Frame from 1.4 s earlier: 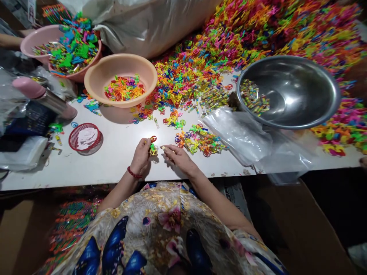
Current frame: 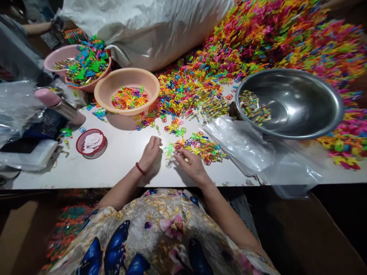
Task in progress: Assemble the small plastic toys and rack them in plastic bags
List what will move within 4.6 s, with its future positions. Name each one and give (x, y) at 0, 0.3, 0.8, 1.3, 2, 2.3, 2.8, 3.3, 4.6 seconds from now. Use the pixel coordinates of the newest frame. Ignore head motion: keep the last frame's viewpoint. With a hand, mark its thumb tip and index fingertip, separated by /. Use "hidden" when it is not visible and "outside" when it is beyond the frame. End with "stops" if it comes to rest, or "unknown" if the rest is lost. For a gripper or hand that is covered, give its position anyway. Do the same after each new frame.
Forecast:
green toy bicycle with red wheels: (170, 151) (189, 147) hidden hidden hidden hidden hidden hidden hidden
orange toy bicycle with a purple wheel: (144, 122) (147, 119) (144, 131) (155, 147) (166, 157) (167, 158) (168, 156) (168, 158) (179, 146)
left hand: (159, 139)/(160, 143) (147, 125)/(147, 122) (151, 135)/(147, 130) (157, 146)/(152, 145) (168, 150)/(165, 151) (165, 147)/(165, 152) (166, 148)/(164, 154) (166, 148)/(165, 153) (158, 134)/(152, 133)
right hand: (176, 155)/(176, 152) (194, 149)/(192, 141) (169, 155)/(168, 153) (170, 154)/(170, 158) (172, 155)/(170, 154) (172, 156)/(171, 155) (172, 156)/(171, 155) (172, 157)/(172, 157) (174, 164)/(175, 160)

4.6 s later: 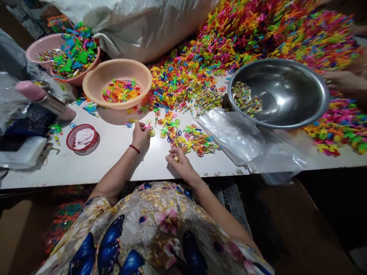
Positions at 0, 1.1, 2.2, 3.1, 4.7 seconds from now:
pink toy bicycle with lime wheels: (150, 128) (158, 149) (162, 151) (159, 150) hidden
small wrapped candy stick: (175, 158) (165, 152) (167, 150) (162, 153) hidden
left hand: (152, 127)/(145, 126) (156, 145)/(155, 151) (164, 148)/(162, 145) (159, 142)/(157, 147) (111, 77)/(112, 78)
right hand: (167, 156)/(168, 152) (162, 151)/(160, 149) (165, 150)/(164, 149) (162, 152)/(161, 150) (153, 147)/(151, 147)

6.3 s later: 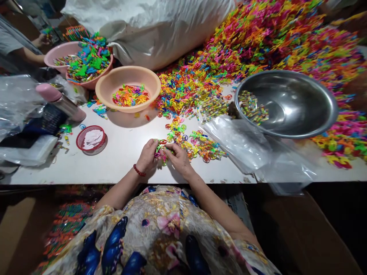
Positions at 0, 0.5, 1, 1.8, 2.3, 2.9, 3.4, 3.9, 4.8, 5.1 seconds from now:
green toy bicycle with red and pink wheels: (161, 150) (162, 152) (186, 143) hidden hidden hidden hidden hidden hidden hidden
yellow toy bicycle: hidden hidden hidden (170, 124) (164, 126) (157, 130) (157, 137) (163, 146) (171, 149) (182, 151)
left hand: (160, 139)/(160, 145) (163, 140)/(163, 147) (155, 121)/(153, 118) (168, 129)/(175, 125) (163, 133)/(164, 131) (157, 135)/(155, 129) (160, 135)/(157, 135) (164, 134)/(161, 142) (168, 143)/(164, 150) (161, 131)/(160, 132)
right hand: (164, 150)/(162, 147) (164, 154)/(161, 152) (186, 147)/(184, 143) (181, 126)/(180, 128) (188, 114)/(189, 110) (184, 118)/(187, 116) (180, 131)/(179, 133) (174, 145)/(175, 149) (168, 155)/(172, 161) (182, 151)/(180, 156)

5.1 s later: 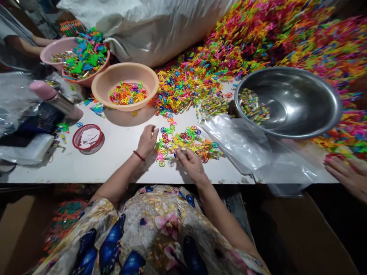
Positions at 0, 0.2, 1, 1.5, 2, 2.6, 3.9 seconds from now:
yellow toy bicycle: (178, 150) (201, 139) hidden hidden hidden hidden hidden
green toy bicycle with a dark blue wheel: (168, 131) (168, 131) (170, 128) (161, 135) (162, 142) (165, 150) (174, 153)
left hand: (157, 130)/(157, 131) (151, 130)/(152, 131) (169, 133)/(168, 130) (163, 133)/(157, 132) (166, 137)/(167, 140) (165, 139)/(163, 147) (168, 129)/(170, 137)
right hand: (178, 151)/(177, 156) (202, 144)/(202, 147) (179, 155)/(181, 161) (177, 151)/(176, 148) (173, 150)/(169, 149) (171, 152)/(167, 152) (179, 153)/(176, 154)

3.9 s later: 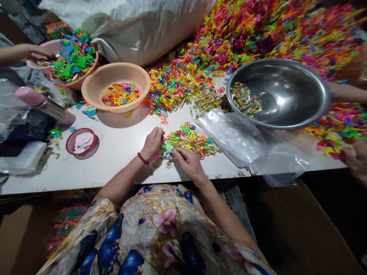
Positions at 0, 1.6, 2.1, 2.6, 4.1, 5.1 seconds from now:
green toy bicycle with red wheels: hidden hidden hidden (146, 116) (157, 143) (152, 148)
left hand: (162, 128)/(164, 136) (119, 97)/(119, 100) (160, 118)/(163, 114) (147, 123)/(149, 120) (154, 148)/(154, 137) (148, 141)/(150, 144)
right hand: (174, 151)/(172, 153) (188, 101)/(188, 102) (185, 110)/(186, 111) (173, 143)/(175, 148) (159, 145)/(161, 147) (154, 149)/(155, 153)

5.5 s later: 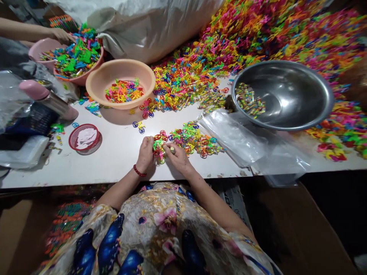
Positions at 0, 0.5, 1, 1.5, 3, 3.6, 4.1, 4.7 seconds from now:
green toy bicycle with red wheels: (158, 146) (160, 148) (160, 149) (185, 137) hidden hidden hidden hidden
yellow toy bicycle with blue wheels: (139, 127) (139, 127) (139, 127) (140, 125) (164, 145) (167, 141) hidden hidden
pink toy bicycle with dark red wheels: hidden hidden hidden hidden hidden hidden (149, 109) (153, 130)
left hand: (153, 136)/(154, 142) (159, 138)/(156, 145) (161, 140)/(158, 147) (147, 125)/(141, 121) (163, 138)/(161, 144) (158, 129)/(161, 137) (148, 116)/(147, 117) (154, 123)/(152, 128)
right hand: (164, 146)/(163, 149) (164, 148)/(162, 148) (161, 152)/(159, 153) (183, 140)/(183, 135) (165, 148)/(163, 152) (170, 149)/(165, 148) (191, 130)/(188, 129) (200, 115)/(200, 106)

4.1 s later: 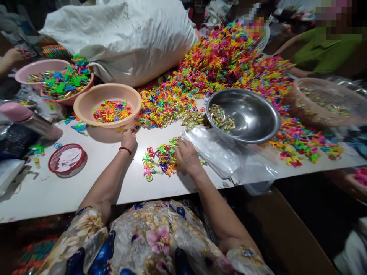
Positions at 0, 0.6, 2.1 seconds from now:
pink toy bicycle with dark red wheels: (135, 127) (139, 147) (139, 152)
left hand: (134, 133)/(134, 134) (139, 140)/(138, 145) (136, 142)/(138, 149)
right hand: (174, 146)/(172, 145) (182, 131)/(182, 123) (143, 152)/(142, 153)

